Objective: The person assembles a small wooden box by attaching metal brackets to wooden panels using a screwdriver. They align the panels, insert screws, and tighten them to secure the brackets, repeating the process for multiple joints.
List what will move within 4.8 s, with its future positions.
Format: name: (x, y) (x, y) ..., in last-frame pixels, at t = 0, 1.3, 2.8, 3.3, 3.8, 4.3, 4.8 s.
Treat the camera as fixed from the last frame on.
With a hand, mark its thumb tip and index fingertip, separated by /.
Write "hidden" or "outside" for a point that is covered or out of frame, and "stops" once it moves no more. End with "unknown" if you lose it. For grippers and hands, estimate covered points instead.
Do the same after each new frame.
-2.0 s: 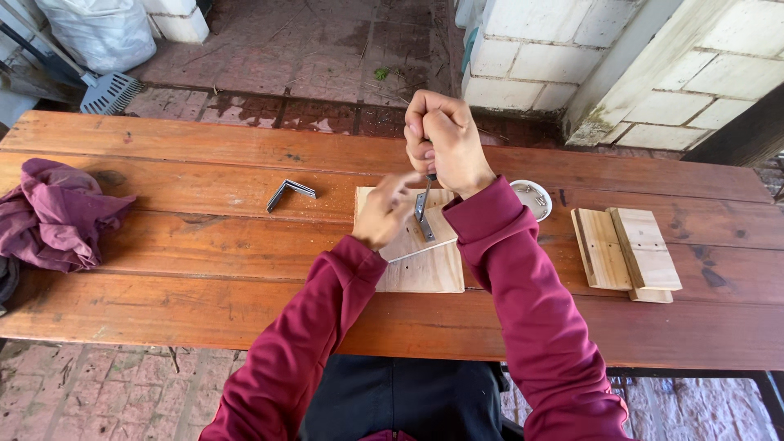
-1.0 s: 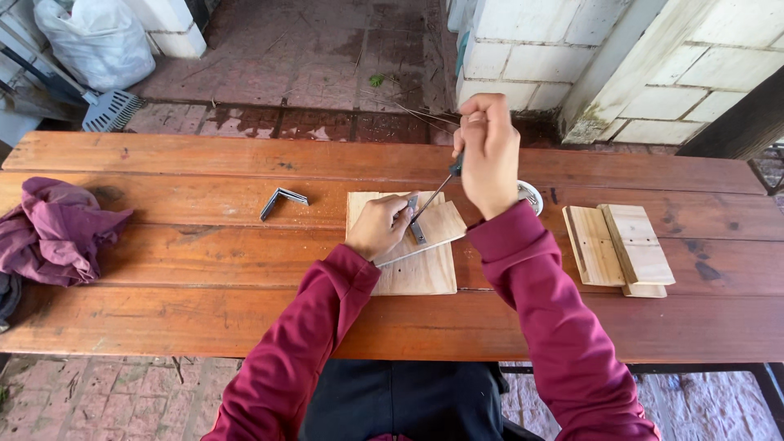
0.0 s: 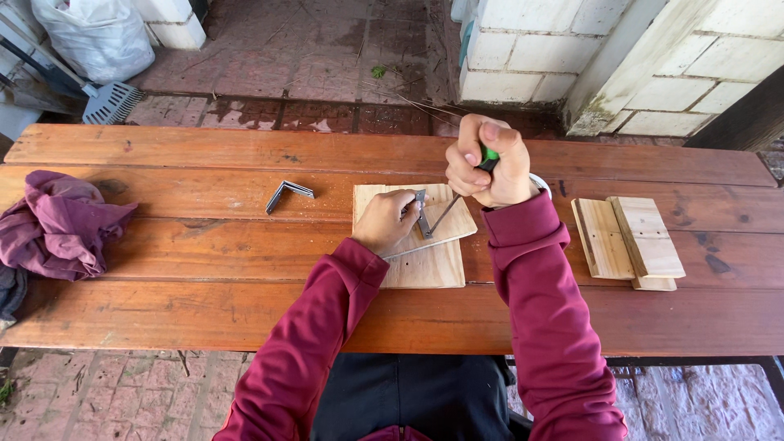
green and black screwdriver: (464, 190) (490, 226) (483, 224) stops
narrow wooden panel with metal bracket: (421, 227) (405, 218) (404, 216) (402, 195) (420, 199) (405, 188) (404, 176)
left hand: (420, 205)/(417, 207) (402, 202)/(402, 198) (364, 243)/(362, 202) (351, 195)/(359, 193) (401, 243)/(394, 231) (372, 203)/(381, 194) (376, 192)/(363, 170)
right hand: (488, 129)/(479, 159) (489, 253)/(498, 229) (436, 242)/(435, 199) (449, 189)/(446, 184) (440, 188)/(443, 190) (436, 216)/(431, 186) (446, 202)/(468, 161)

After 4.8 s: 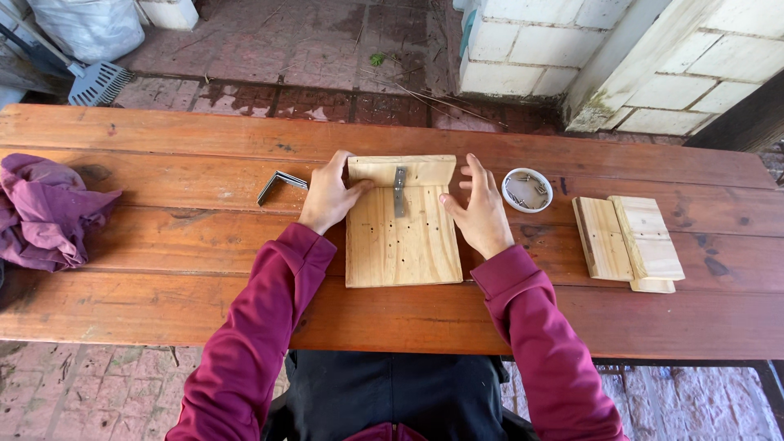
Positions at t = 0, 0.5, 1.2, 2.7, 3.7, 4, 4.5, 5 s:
left hand: (373, 186)/(359, 163) (370, 184)/(361, 161) (360, 179)/(358, 157) (384, 221)/(385, 220) (379, 229)/(393, 223) stops
right hand: (445, 198)/(469, 157) (406, 235)/(398, 213) (404, 243)/(393, 217) (445, 198)/(438, 187) (513, 179)/(514, 176) (510, 181)/(508, 178) (506, 184)/(508, 182) (513, 167)/(520, 160)

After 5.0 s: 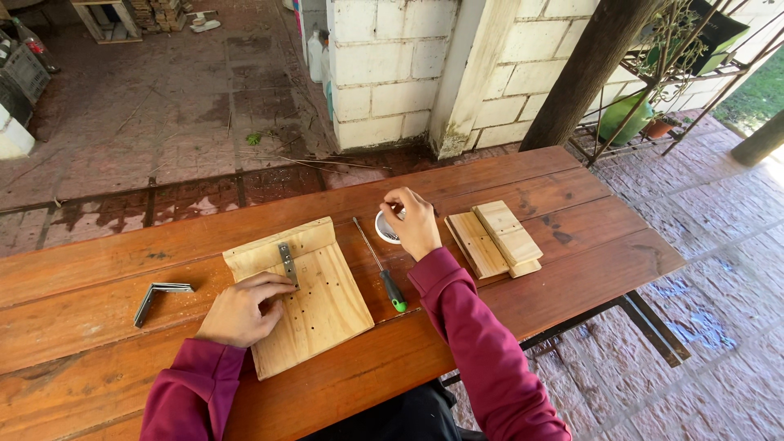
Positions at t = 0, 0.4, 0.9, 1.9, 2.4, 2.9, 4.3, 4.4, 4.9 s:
green and black screwdriver: (380, 266) (380, 266) (380, 266) (380, 266) (380, 266) (376, 239) (301, 241) (301, 241) (296, 234)
small metal screw: (391, 207) (290, 258) (291, 283) stops
left hand: (278, 306)/(293, 293) (279, 307)/(290, 291) (280, 307)/(289, 295) (282, 304)/(289, 292) (284, 297)/(282, 279) (290, 288)/(292, 284) stops
right hand: (384, 208)/(387, 201) (303, 257)/(299, 254) (297, 280)/(293, 277) (293, 283)/(293, 277) (369, 274)/(382, 263) (385, 224)/(400, 194) (314, 224)/(295, 197) (312, 225)/(292, 199) (304, 207)/(284, 174)

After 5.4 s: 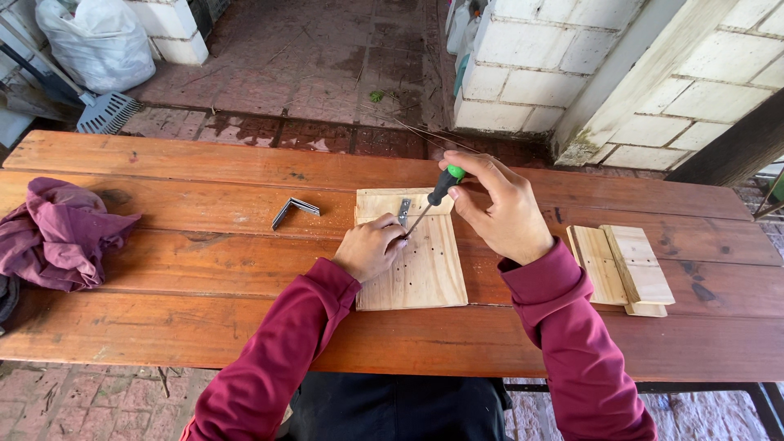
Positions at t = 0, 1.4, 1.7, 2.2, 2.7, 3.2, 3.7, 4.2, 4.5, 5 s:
green and black screwdriver: (434, 200) (429, 202) (424, 199) (419, 203) (430, 204) (418, 209) (413, 210) (418, 199) stops
left hand: (402, 243)/(403, 239) (409, 236)/(408, 235) (407, 238)/(407, 237) (410, 235)/(408, 236) (407, 236)/(410, 235) (407, 235)/(408, 232) (411, 234)/(413, 232) (412, 232)/(413, 230) (413, 233)/(413, 229) (402, 232)/(409, 219)
right hand: (453, 187)/(446, 157) (418, 188)/(432, 162) (398, 168)/(450, 180) (403, 182)/(446, 186) (436, 196)/(437, 175) (420, 201)/(431, 187) (414, 206)/(423, 183) (408, 179)/(436, 179) (411, 186)/(427, 183) (416, 186)/(429, 172)

